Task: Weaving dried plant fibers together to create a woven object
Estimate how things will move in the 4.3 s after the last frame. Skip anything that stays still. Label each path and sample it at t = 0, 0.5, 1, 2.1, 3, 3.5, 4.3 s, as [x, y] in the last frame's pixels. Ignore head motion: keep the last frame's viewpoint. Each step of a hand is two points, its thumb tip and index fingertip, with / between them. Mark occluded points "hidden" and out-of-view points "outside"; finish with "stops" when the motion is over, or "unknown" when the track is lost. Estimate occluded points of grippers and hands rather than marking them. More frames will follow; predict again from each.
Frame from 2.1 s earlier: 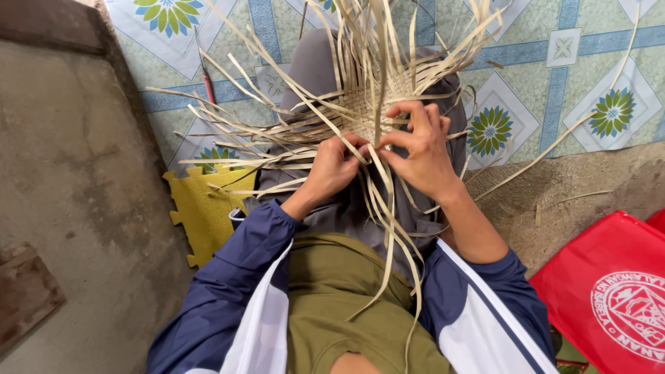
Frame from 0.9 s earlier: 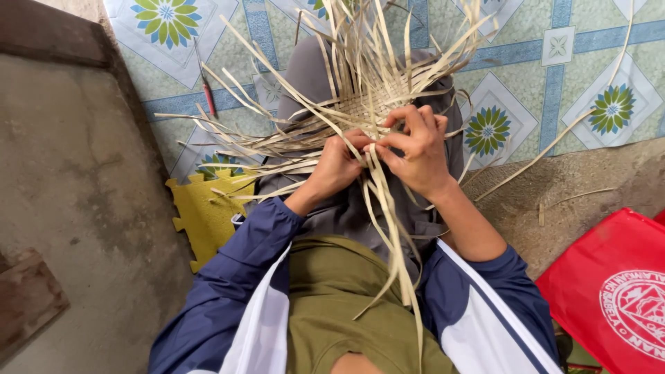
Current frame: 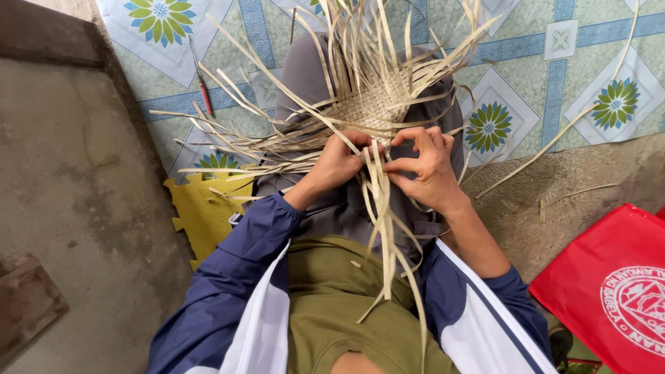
left hand: [382, 149]/[380, 152] [388, 154]/[387, 149] [384, 162]/[385, 151] [388, 158]/[380, 151] [391, 141]/[382, 147] [378, 163]/[370, 147] [360, 151]/[355, 158]
right hand: [384, 172]/[386, 168] [389, 148]/[393, 146] [375, 167]/[367, 154] [340, 211]/[343, 168] [414, 145]/[406, 139] [347, 177]/[347, 166] [340, 126]/[366, 98]

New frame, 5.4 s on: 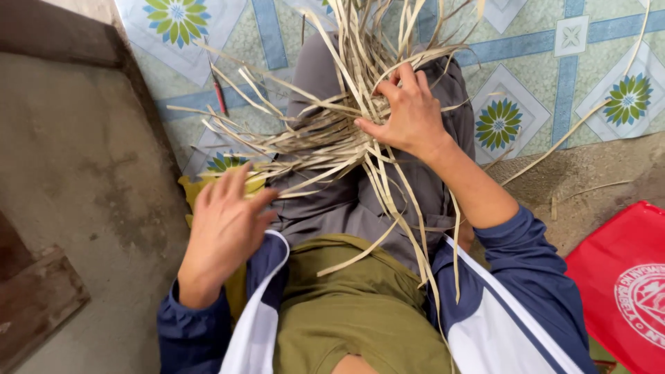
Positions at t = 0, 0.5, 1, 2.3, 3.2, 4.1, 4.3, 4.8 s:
left hand: [275, 214]/[275, 194] [374, 139]/[371, 146] [367, 145]/[364, 147] [370, 149]/[371, 148] [376, 148]/[374, 146] [378, 150]/[374, 151] [376, 146]/[374, 148] [385, 147]/[382, 146]
right hand: [356, 122]/[381, 98] [363, 119]/[382, 99] [364, 122]/[376, 102] [370, 160]/[371, 153] [375, 153]/[381, 149] [380, 141]/[385, 130] [380, 159]/[389, 153] [382, 167]/[388, 157]

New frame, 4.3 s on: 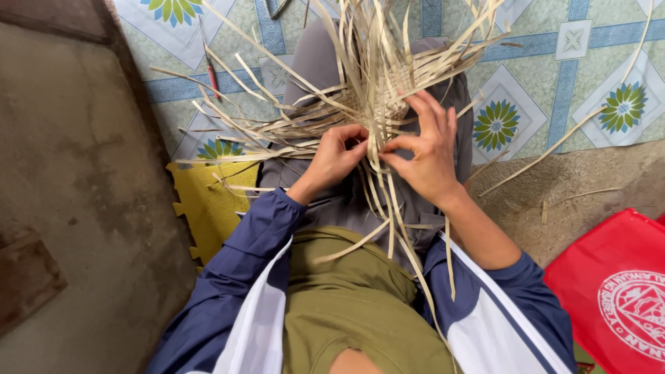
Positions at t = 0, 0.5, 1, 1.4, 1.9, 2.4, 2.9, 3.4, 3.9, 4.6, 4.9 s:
left hand: [374, 142]/[373, 144] [384, 144]/[380, 143] [378, 141]/[379, 143] [387, 140]/[387, 140] [387, 138]/[392, 128] [389, 129]/[390, 131] [394, 133]/[388, 140] [398, 133]/[391, 135] [388, 136]/[389, 139] [392, 120]/[371, 123] [361, 50]/[336, 43]
right hand: [378, 156]/[388, 150] [380, 164]/[386, 154] [379, 152]/[385, 151] [380, 126]/[397, 120] [386, 130]/[394, 116] [386, 152]/[393, 148] [390, 174]/[380, 149] [367, 188]/[372, 180] [634, 243]/[527, 233] [391, 143]/[397, 125] [388, 143]/[396, 134]

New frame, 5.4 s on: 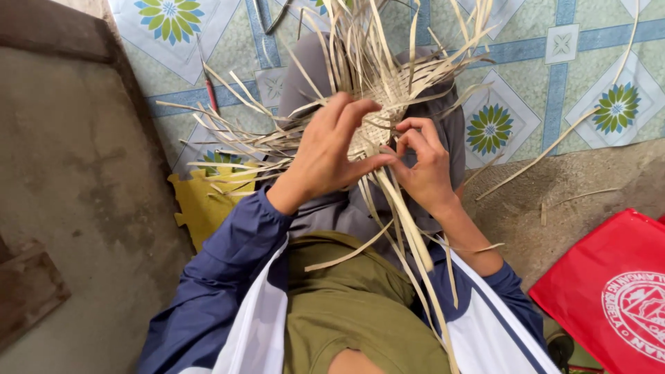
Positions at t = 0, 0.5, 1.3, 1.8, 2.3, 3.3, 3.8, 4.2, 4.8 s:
partly woven mat of dried fiber strips: [378, 110] [376, 106] [375, 109] [383, 105] [376, 102] [372, 105] [370, 102] stops
left hand: [392, 159]/[378, 105] [360, 124]/[365, 91] outside [387, 116]/[372, 129] [369, 148]/[367, 152] [360, 146]/[362, 143] [361, 145]/[362, 143] [363, 144]/[363, 144] [373, 138]/[373, 136]
right hand: [378, 149]/[403, 155] [409, 139]/[393, 146] [383, 155]/[382, 152] [372, 160]/[363, 159] [385, 157]/[376, 156] [377, 152]/[374, 140] [381, 155]/[379, 134] [395, 140]/[394, 136] [422, 144]/[422, 140]

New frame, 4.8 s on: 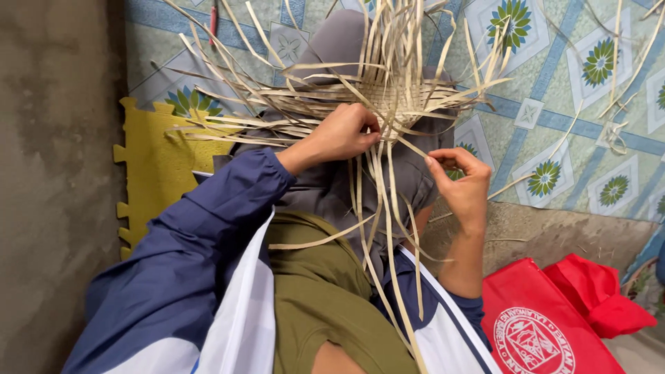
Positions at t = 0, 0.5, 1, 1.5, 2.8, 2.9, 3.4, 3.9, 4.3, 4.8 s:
partly woven mat of dried fiber strips: [388, 102] [388, 102] [390, 104] [396, 107] [401, 106] [402, 107] [395, 104] [389, 108] [393, 108] [397, 110]
left hand: [381, 137]/[379, 135] [379, 133]/[377, 132] [376, 131]/[374, 131] [374, 128]/[371, 132] [374, 129]/[373, 131] [376, 133]/[375, 133] [371, 143]/[370, 143] [367, 148]/[364, 147] [373, 147]/[367, 146] [378, 157]/[376, 152]
right hand: [427, 158]/[429, 154] [427, 128]/[436, 123] [392, 151]/[409, 137] [387, 153]/[412, 139] [409, 137]/[414, 137] [405, 133]/[411, 133] [381, 134]/[393, 131] [369, 161]/[374, 159] [378, 162]/[378, 163] [391, 148]/[389, 149]

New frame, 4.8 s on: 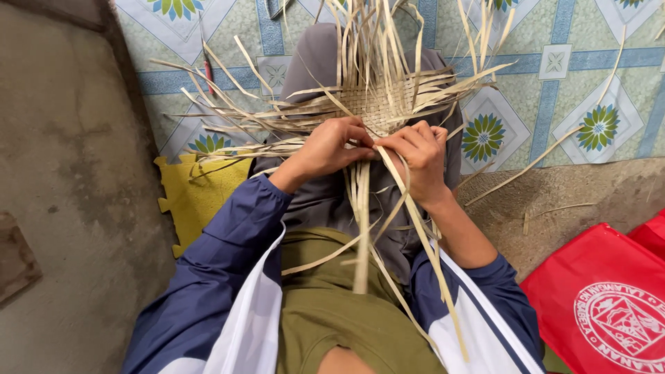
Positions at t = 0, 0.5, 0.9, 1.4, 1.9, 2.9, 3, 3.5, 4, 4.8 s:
left hand: [373, 154]/[371, 150] [378, 146]/[377, 147] [381, 148]/[378, 148] [388, 147]/[381, 154] [387, 150]/[367, 137] [376, 141]/[373, 138] [376, 142]/[373, 138] [374, 141]/[369, 137] [371, 146]/[368, 137] [376, 150]/[372, 139]
right hand: [379, 144]/[377, 145] [378, 161]/[377, 160] [390, 153]/[388, 155] [377, 140]/[407, 72] [389, 161]/[392, 149] [380, 122]/[394, 118] [376, 130]/[387, 123] [371, 142]/[379, 132] [371, 151]/[381, 151] [384, 140]/[387, 141]

